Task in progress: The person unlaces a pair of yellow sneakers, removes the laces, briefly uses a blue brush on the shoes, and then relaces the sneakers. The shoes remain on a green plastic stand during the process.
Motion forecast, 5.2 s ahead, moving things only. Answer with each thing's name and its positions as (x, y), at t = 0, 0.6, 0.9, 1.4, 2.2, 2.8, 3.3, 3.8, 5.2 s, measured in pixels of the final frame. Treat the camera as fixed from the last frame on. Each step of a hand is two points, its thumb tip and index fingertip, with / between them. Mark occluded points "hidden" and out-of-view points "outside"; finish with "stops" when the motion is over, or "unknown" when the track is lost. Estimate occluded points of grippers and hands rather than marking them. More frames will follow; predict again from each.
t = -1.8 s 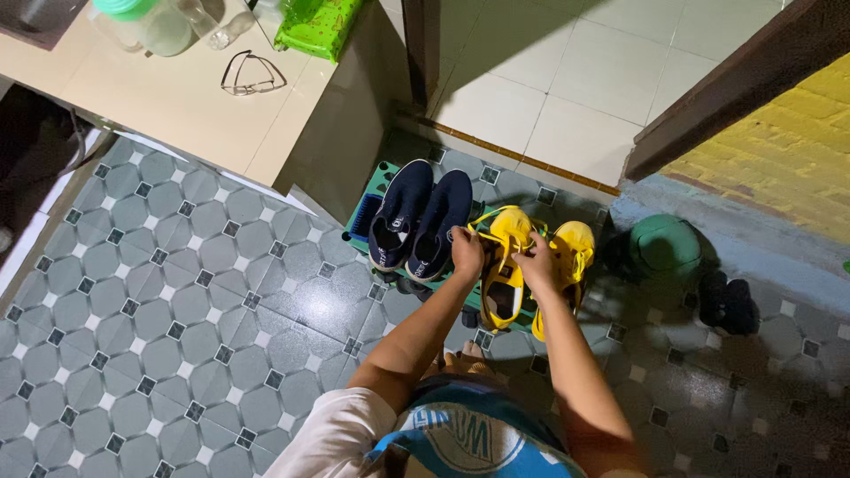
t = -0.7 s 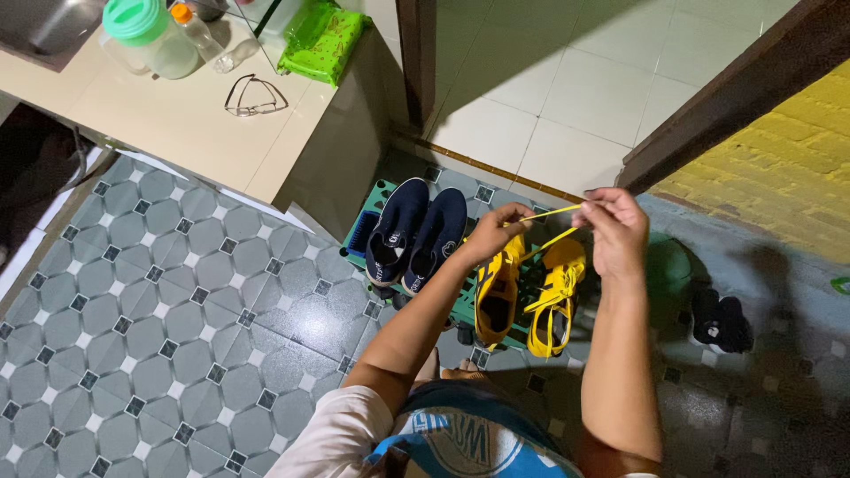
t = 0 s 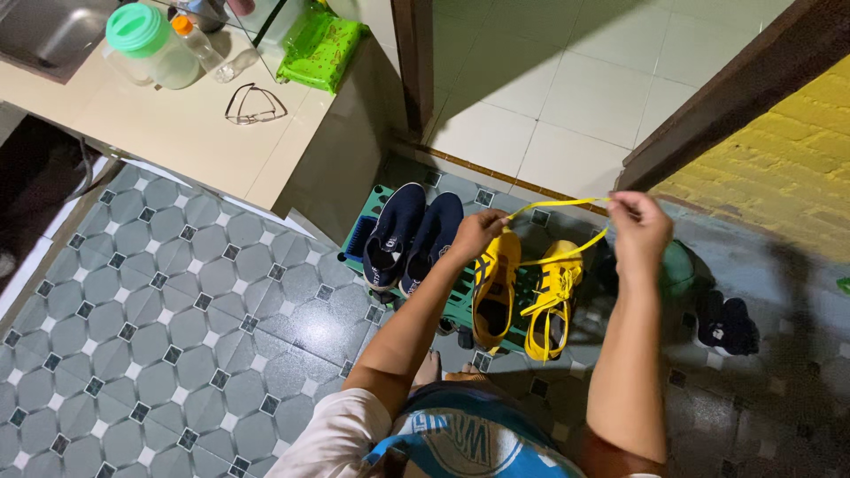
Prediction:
yellow shoelace: (564, 218) (523, 238) (522, 242) (495, 236) (469, 248) (466, 247) (466, 244) (467, 241) (457, 236)
left hand: (505, 222)/(505, 221) (520, 234)/(519, 228) (505, 236)/(510, 230) (508, 247)/(505, 232) (478, 265)/(474, 262) (477, 263)/(480, 264) (474, 260)/(477, 262) (473, 253)/(469, 253) (472, 254)/(469, 255)
right hand: (611, 199)/(614, 190) (535, 238)/(537, 233) (536, 242)/(539, 238) (517, 247)/(517, 242) (491, 261)/(493, 261) (487, 261)/(489, 263) (485, 260)/(488, 260) (488, 260)/(484, 255) (475, 231)/(476, 233)

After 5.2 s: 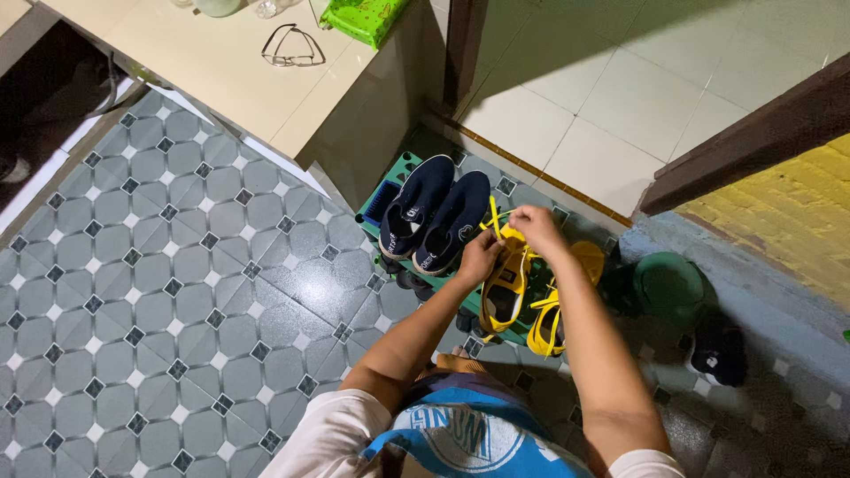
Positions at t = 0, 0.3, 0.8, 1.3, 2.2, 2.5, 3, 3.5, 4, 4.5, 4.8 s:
yellow shoelace: (495, 222) (505, 225) (500, 227) (500, 226) (512, 239) (513, 237) (511, 237) (507, 234) (503, 236) (503, 228) (505, 222)
left hand: (504, 243)/(500, 244) (506, 233)/(503, 235) (515, 259)/(506, 251) (514, 262)/(506, 254) (515, 251)/(512, 246) (514, 248)/(512, 245) (515, 248)/(513, 244) (515, 249)/(513, 246) (514, 250)/(510, 246) (507, 235)/(506, 231) (508, 235)/(504, 227)
right hand: (511, 220)/(511, 222) (519, 247)/(514, 241) (510, 247)/(514, 243) (505, 233)/(508, 237) (575, 234)/(585, 244) (580, 232)/(583, 237) (572, 232)/(579, 238) (556, 227)/(555, 218) (579, 256)/(584, 241) (526, 246)/(526, 234) (518, 237)/(518, 234)

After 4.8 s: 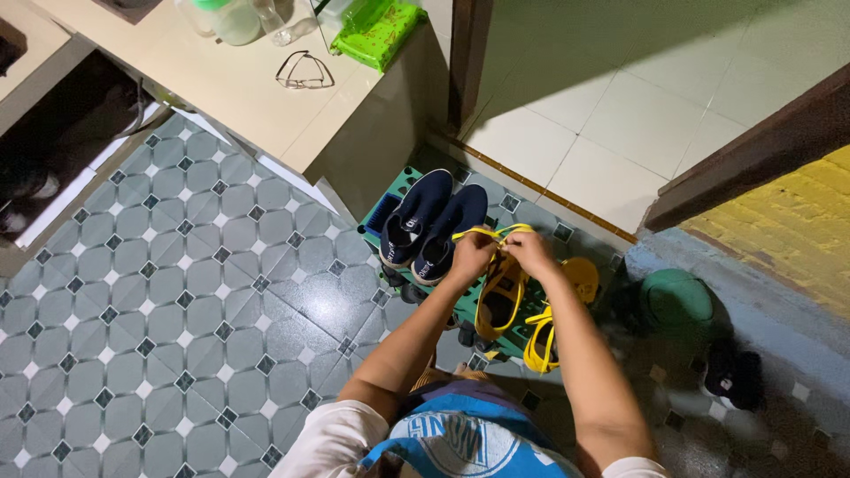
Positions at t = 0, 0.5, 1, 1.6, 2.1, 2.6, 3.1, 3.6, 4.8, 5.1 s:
yellow shoelace: (493, 234) (483, 233) (485, 227) (491, 230) (491, 233) (489, 236) (480, 232) (500, 217) (489, 218) (506, 220)
left hand: (495, 245)/(491, 238) (506, 264)/(503, 258) (503, 258)/(498, 256) (502, 247)/(496, 246) (506, 271)/(499, 254) (491, 248)/(493, 253) (461, 202)/(466, 210) (451, 160)/(452, 162) (524, 216)/(523, 216) (492, 207)/(492, 207)
right hand: (506, 248)/(506, 246) (498, 225)/(499, 227) (504, 225)/(502, 221) (511, 254)/(511, 251) (503, 247)/(503, 246) (509, 244)/(508, 242) (507, 238)/(509, 235) (541, 187)/(542, 188) (529, 223)/(527, 204) (546, 236)/(546, 232)

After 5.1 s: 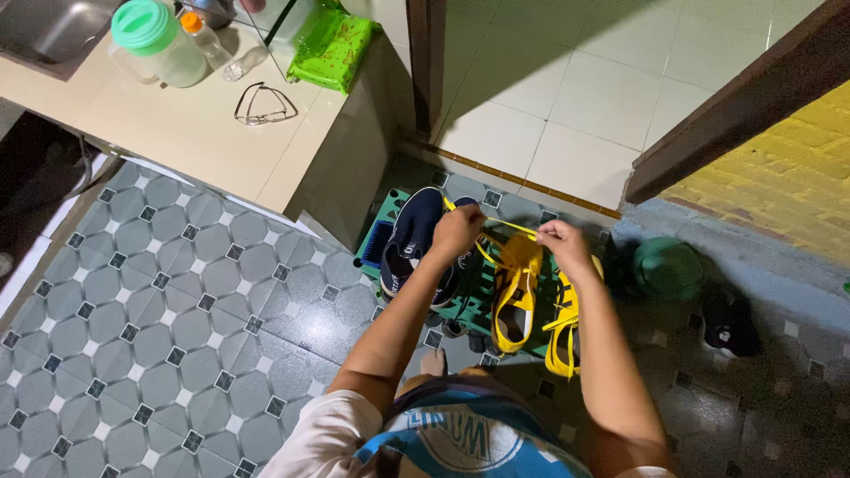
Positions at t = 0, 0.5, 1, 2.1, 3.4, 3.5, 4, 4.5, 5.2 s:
yellow shoelace: (497, 227) (488, 229) (489, 233) (470, 235) (472, 240) (472, 240) (470, 238) (475, 244) (516, 263)
left hand: (482, 219)/(481, 218) (441, 217)/(439, 217) (500, 234)/(504, 213) (522, 275)/(522, 265) (524, 277)/(522, 274) (524, 275)/(522, 274) (520, 276)/(518, 268) (520, 285)/(511, 263) (525, 285)/(504, 264)
right hand: (539, 236)/(538, 232) (565, 250)/(567, 247) (549, 253)/(551, 247) (526, 292)/(535, 273) (531, 288)/(528, 275) (531, 288)/(528, 276) (530, 272)/(530, 271) (553, 271)/(554, 269) (635, 271)/(636, 269)

